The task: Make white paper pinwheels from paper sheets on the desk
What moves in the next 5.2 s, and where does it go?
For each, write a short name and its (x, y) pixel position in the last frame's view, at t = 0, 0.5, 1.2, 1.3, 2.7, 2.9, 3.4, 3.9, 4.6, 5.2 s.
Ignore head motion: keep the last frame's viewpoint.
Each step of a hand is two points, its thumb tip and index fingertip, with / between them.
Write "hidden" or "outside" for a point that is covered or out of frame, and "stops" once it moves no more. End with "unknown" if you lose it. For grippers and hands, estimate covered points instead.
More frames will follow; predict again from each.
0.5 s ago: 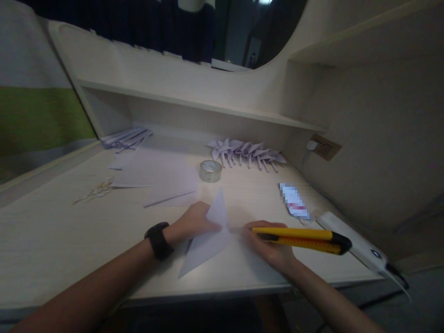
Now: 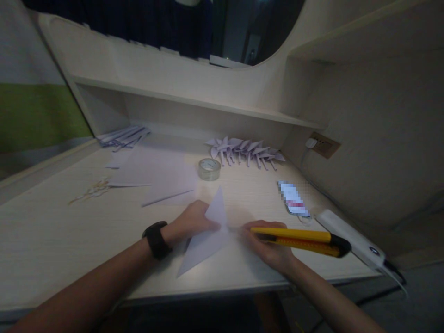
yellow utility knife: (294, 238) (295, 239) (297, 251) (297, 251) (313, 253) (320, 223) (275, 198) (288, 207) (274, 218) (259, 210)
creased white paper square: (210, 235) (209, 236) (209, 237) (209, 237) (209, 235) (208, 239) (202, 259) (210, 205) (204, 210) (207, 229)
left hand: (219, 227)/(213, 228) (222, 226)/(216, 227) (222, 226)/(218, 225) (222, 225)/(218, 225) (223, 230)/(223, 225) (222, 238)/(225, 229) (214, 270)/(224, 253) (161, 178)/(185, 195) (206, 215)/(206, 208) (211, 229)/(219, 215)
right hand: (246, 233)/(243, 232) (246, 234)/(244, 231) (247, 238)/(241, 235) (247, 238)/(240, 235) (252, 241)/(247, 237) (261, 228)/(259, 222) (247, 226)/(246, 222) (261, 208)/(262, 206) (242, 230)/(241, 227) (235, 233)/(234, 227)

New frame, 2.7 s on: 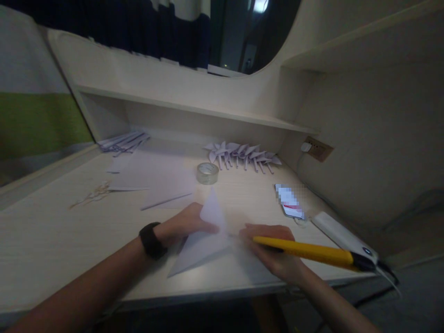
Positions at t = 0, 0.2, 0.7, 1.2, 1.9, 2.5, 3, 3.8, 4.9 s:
yellow utility knife: (305, 252) (310, 223) (269, 200) (282, 209) (269, 219) (254, 212) (292, 233) hidden (294, 248)
creased white paper square: (206, 237) (206, 241) (199, 260) (208, 208) (201, 212) (205, 231) (200, 224) stops
left hand: (220, 232)/(221, 227) (219, 239)/(222, 231) (211, 270)/(221, 255) (161, 182)/(183, 198) (203, 217)/(204, 210) (208, 230)/(216, 217) (202, 226)/(209, 219) (203, 225)/(206, 224) (204, 226)/(210, 215)
right hand: (248, 242)/(243, 238) (256, 229)/(254, 223) (243, 227)/(242, 224) (256, 209)/(257, 208) (238, 232)/(238, 229) (231, 234)/(231, 229) (249, 235)/(248, 233) unknown

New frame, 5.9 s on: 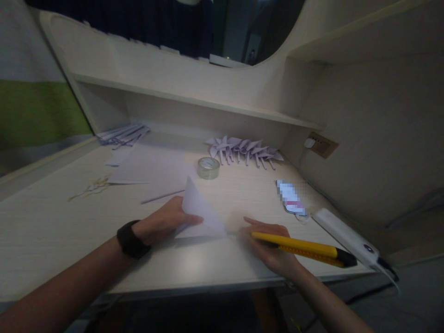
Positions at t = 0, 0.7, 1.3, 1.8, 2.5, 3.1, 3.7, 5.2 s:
yellow utility knife: (297, 246) (297, 238) (299, 218) (302, 194) (254, 179) (207, 237) (210, 225) (215, 217)
creased white paper square: (200, 216) (199, 219) (201, 220) (201, 223) (200, 222) (202, 207) (205, 204) (191, 211)
left hand: (205, 222)/(210, 210) (202, 223)/(204, 218) (206, 222)/(208, 210) (206, 218)/(213, 210) (205, 220)/(215, 208) (195, 187)/(210, 195) (196, 187)/(203, 187) (193, 181)/(196, 191)
right hand: (248, 237)/(241, 235) (250, 235)/(247, 231) (273, 210)/(263, 207) (276, 192)/(271, 194) (239, 193)/(242, 205) (218, 218)/(213, 217) (220, 220)/(211, 207) (207, 219)/(197, 203)

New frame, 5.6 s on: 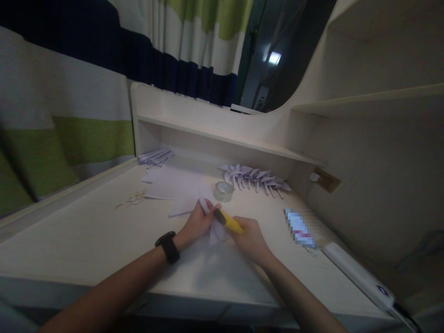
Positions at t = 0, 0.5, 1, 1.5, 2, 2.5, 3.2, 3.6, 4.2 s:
yellow utility knife: (231, 223) (237, 217) (256, 205) (258, 194) (268, 194) (270, 207) (257, 254) (255, 256) (251, 259)
creased white paper square: (215, 229) (219, 229) (221, 234) (227, 227) (224, 225) (218, 228) stops
left hand: (218, 206)/(213, 208) (221, 210)/(221, 209) (223, 226)/(227, 212) (224, 222)/(229, 211) (221, 225)/(225, 215) (218, 227)/(221, 219) stops
right hand: (229, 227)/(229, 236) (224, 227)/(232, 232) (239, 212)/(243, 218) (244, 200)/(247, 208) (263, 193)/(256, 199) (278, 200)/(260, 209) (239, 248)/(241, 238) (238, 249)/(240, 239) (237, 251)/(236, 240)

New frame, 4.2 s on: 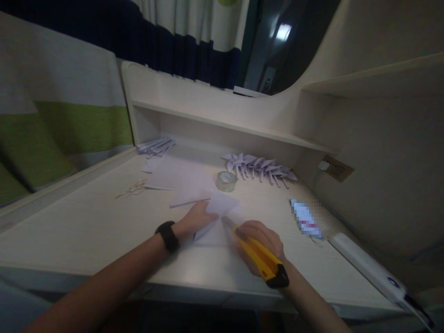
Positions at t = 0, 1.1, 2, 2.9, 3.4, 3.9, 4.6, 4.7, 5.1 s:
yellow utility knife: (255, 252) (256, 241) (279, 234) (256, 213) (256, 209) (256, 207) (255, 196) stops
creased white paper square: (219, 219) (222, 214) (220, 204) (223, 210) (223, 210) (223, 217) (225, 221) stops
left hand: (219, 217)/(224, 210) (218, 206)/(223, 207) (217, 199)/(218, 198) (221, 205)/(222, 204) (218, 206)/(222, 206) (213, 203)/(213, 197) (120, 193)/(122, 193) (121, 196)/(121, 199) (135, 196)/(135, 199)
right hand: (241, 243)/(240, 232) (238, 230)/(242, 226) (269, 222)/(262, 212) (261, 220)/(253, 211) (260, 209)/(251, 205) (259, 203)/(248, 197) (246, 216)/(237, 212) stops

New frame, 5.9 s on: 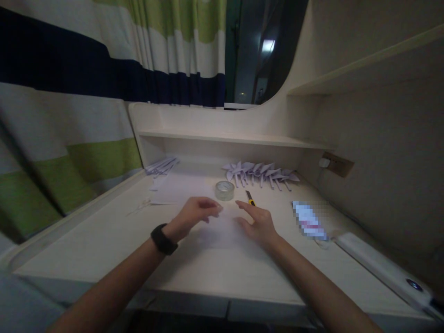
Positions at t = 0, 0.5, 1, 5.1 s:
creased white paper square: (221, 228) (221, 228) (221, 228) (222, 263)
small wooden toothpick: (221, 207) (242, 209) (241, 213) (247, 208)
left hand: (221, 209)/(222, 211) (243, 212)/(245, 211) (214, 218)/(219, 218) (239, 246)/(236, 247)
right hand: (238, 217)/(237, 204) (245, 211)/(240, 206) (241, 214)/(238, 214) (244, 210)/(242, 212)

